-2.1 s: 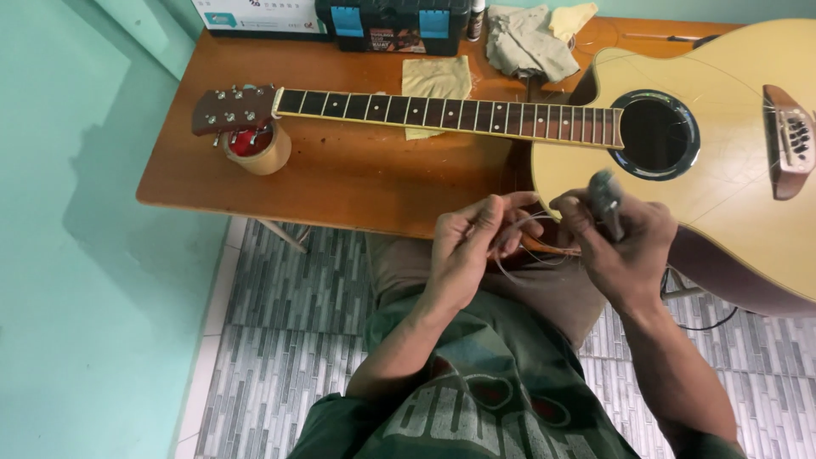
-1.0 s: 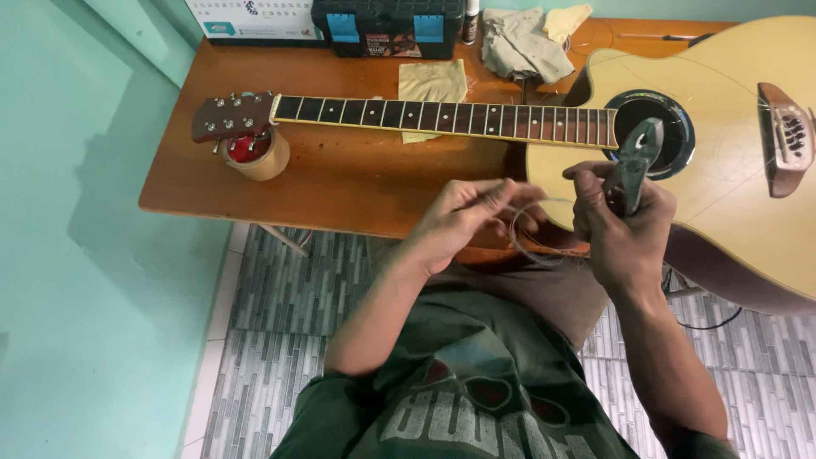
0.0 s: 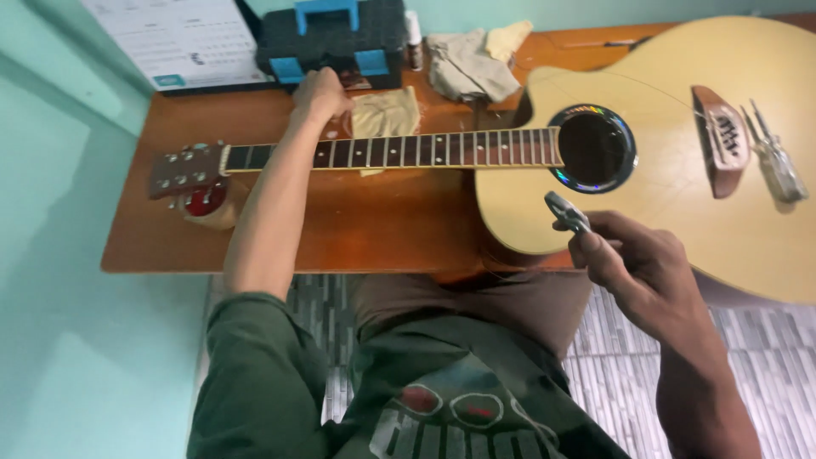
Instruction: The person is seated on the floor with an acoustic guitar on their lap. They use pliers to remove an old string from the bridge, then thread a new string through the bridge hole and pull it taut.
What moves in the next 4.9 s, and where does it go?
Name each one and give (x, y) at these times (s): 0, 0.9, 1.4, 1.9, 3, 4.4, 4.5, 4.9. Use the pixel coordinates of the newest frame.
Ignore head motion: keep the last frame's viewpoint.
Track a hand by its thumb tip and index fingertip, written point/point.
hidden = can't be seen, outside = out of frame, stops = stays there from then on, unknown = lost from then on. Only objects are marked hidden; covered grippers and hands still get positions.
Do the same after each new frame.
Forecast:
metal pliers: (570, 217) outside (489, 61) (498, 67) stops
coiled guitar string: (351, 117) (377, 122) stops
clear-handled screwdriver: (774, 156) (774, 156) (774, 156) (774, 156) outside outside outside outside
left hand: (352, 99)/(343, 105) (609, 225)/(611, 214) (607, 236)/(604, 227) (623, 230)/(622, 225) (716, 83)/(673, 106) (696, 125)/(683, 152) (695, 124)/(683, 152) (690, 123)/(683, 151)
right hand: (584, 240)/(568, 245) (668, 30)/(665, 5) (488, 75)/(485, 58) unknown

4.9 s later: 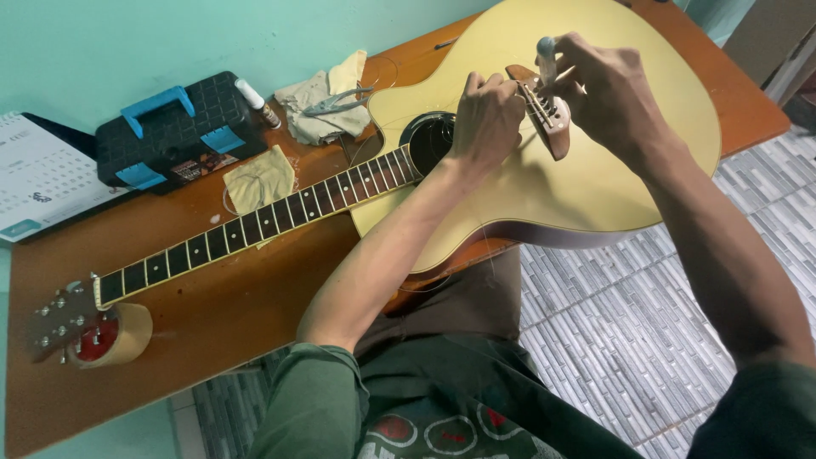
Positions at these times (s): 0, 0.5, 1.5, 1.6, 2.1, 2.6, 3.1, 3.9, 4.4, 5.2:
clear-handled screwdriver: (547, 66) (536, 69) (518, 102) (519, 98) (515, 114) (506, 125) (486, 86) (272, 111) (294, 132) (466, 101)
left hand: (501, 100)/(506, 125) (499, 106)/(505, 122) (521, 100)/(509, 87) (522, 99)/(511, 84) (496, 126)/(492, 112) (481, 138)/(473, 135) (462, 106)/(458, 92) (293, 134)/(294, 125) (307, 150)/(298, 136) (462, 99)/(459, 82)
right hand: (548, 80)/(550, 65) (545, 84)/(540, 65) (573, 92)/(569, 80) (560, 107)/(557, 91) (555, 102)/(552, 97) (554, 104)/(555, 96) (570, 76)/(573, 74) (435, 35)/(435, 39) (434, 30)/(436, 30) (496, 103)/(482, 68)

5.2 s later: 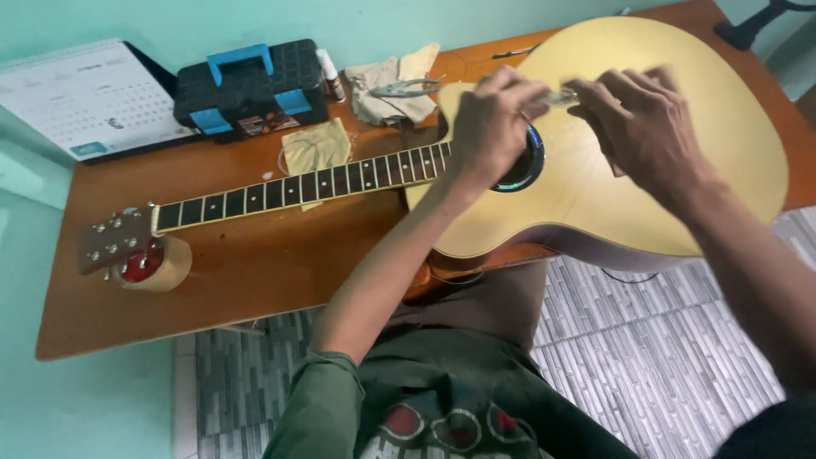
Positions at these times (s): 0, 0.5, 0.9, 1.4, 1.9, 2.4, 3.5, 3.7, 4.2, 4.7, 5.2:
clear-handled screwdriver: (558, 97) (656, 111) (644, 119) (644, 119) (644, 119) (644, 119) (644, 119) (644, 119) (644, 119) hidden hidden
guitar string with orange ball end: hidden hidden (557, 103) (581, 105) (579, 104) (604, 68) (474, 167) (440, 173) (392, 210) (357, 207) (317, 197)
left hand: (542, 99)/(544, 82) (609, 167)/(587, 175) (603, 129)/(609, 120) (551, 86)/(573, 91) (533, 105)/(553, 106) (554, 113)/(554, 109) (384, 161)/(399, 172) (356, 177)/(390, 188) (364, 187)/(420, 144) (340, 190)/(370, 179) (231, 167)/(250, 164)
right hand: (576, 109)/(572, 72) (667, 128)/(674, 119) (640, 126)/(636, 116) (616, 125)/(616, 126) (634, 115)/(614, 115) (695, 47)/(671, 46) (579, 194)/(569, 211) (560, 201)/(555, 233) (442, 213)/(429, 218) (421, 211)/(399, 214) (439, 192)/(422, 180)

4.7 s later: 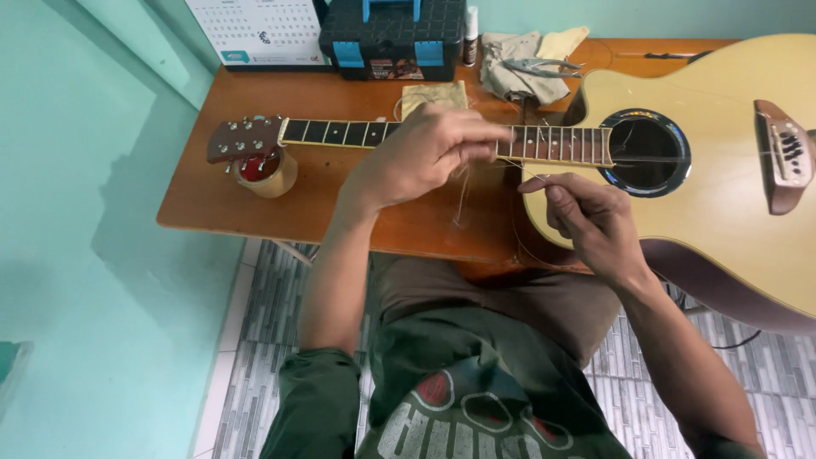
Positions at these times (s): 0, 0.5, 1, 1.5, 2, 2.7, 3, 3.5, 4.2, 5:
guitar string with orange ball end: (491, 166) (465, 143) (406, 134) (452, 160) (492, 166) (516, 180) (505, 193) (389, 47) outside (378, 68)
left hand: (483, 144)/(520, 140) (393, 94)/(409, 96) (329, 70)/(345, 64) (375, 113)/(395, 112) (430, 139)/(445, 127) (519, 158)/(514, 153) (531, 127)/(531, 118) (364, 7)/outside outside (391, 3)/(410, 19)
right hand: (550, 188)/(525, 186) (593, 170)/(576, 153) (582, 175)/(544, 153) (545, 145)/(557, 73) (545, 166)/(548, 165) (546, 185)/(552, 181) (542, 215)/(529, 224) (564, 165)/(572, 147) (719, 37)/(676, 32) unknown

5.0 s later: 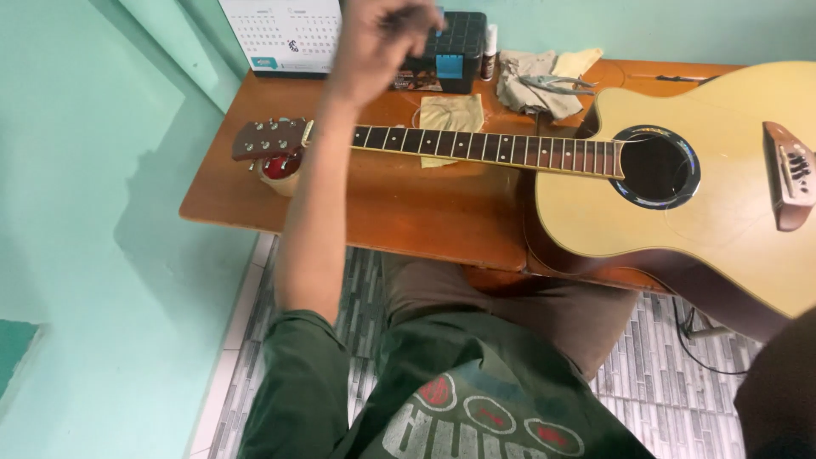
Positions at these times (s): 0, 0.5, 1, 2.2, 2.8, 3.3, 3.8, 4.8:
guitar string with orange ball end: (411, 73) (381, 90) (357, 114) (414, 198) (363, 100) (351, 94) (332, 84) hidden
left hand: (427, 14)/(441, 30) outside/(258, 9) (254, 30)/(272, 23) (203, 80)/(214, 69) (231, 22)/(198, 45) unknown

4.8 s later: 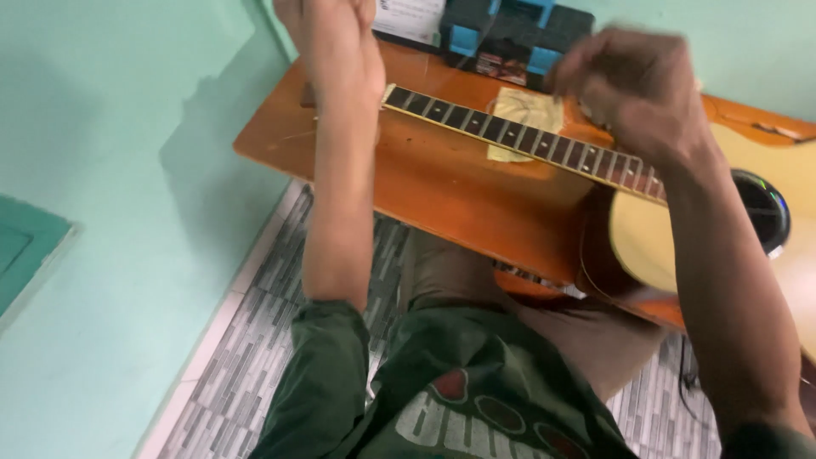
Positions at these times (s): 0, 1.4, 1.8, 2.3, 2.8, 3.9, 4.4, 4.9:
guitar string with orange ball end: hidden (489, 187) (525, 184) (621, 238) (544, 261) (584, 155) (559, 168) (558, 230)
right hand: (572, 72)/(564, 71) (587, 133)/(620, 88) (561, 180)/(571, 162) (696, 82)/(618, 74) (614, 227)/(588, 216) (751, 108)/(746, 92) (554, 207)/(548, 214) (717, 172)/(634, 165)

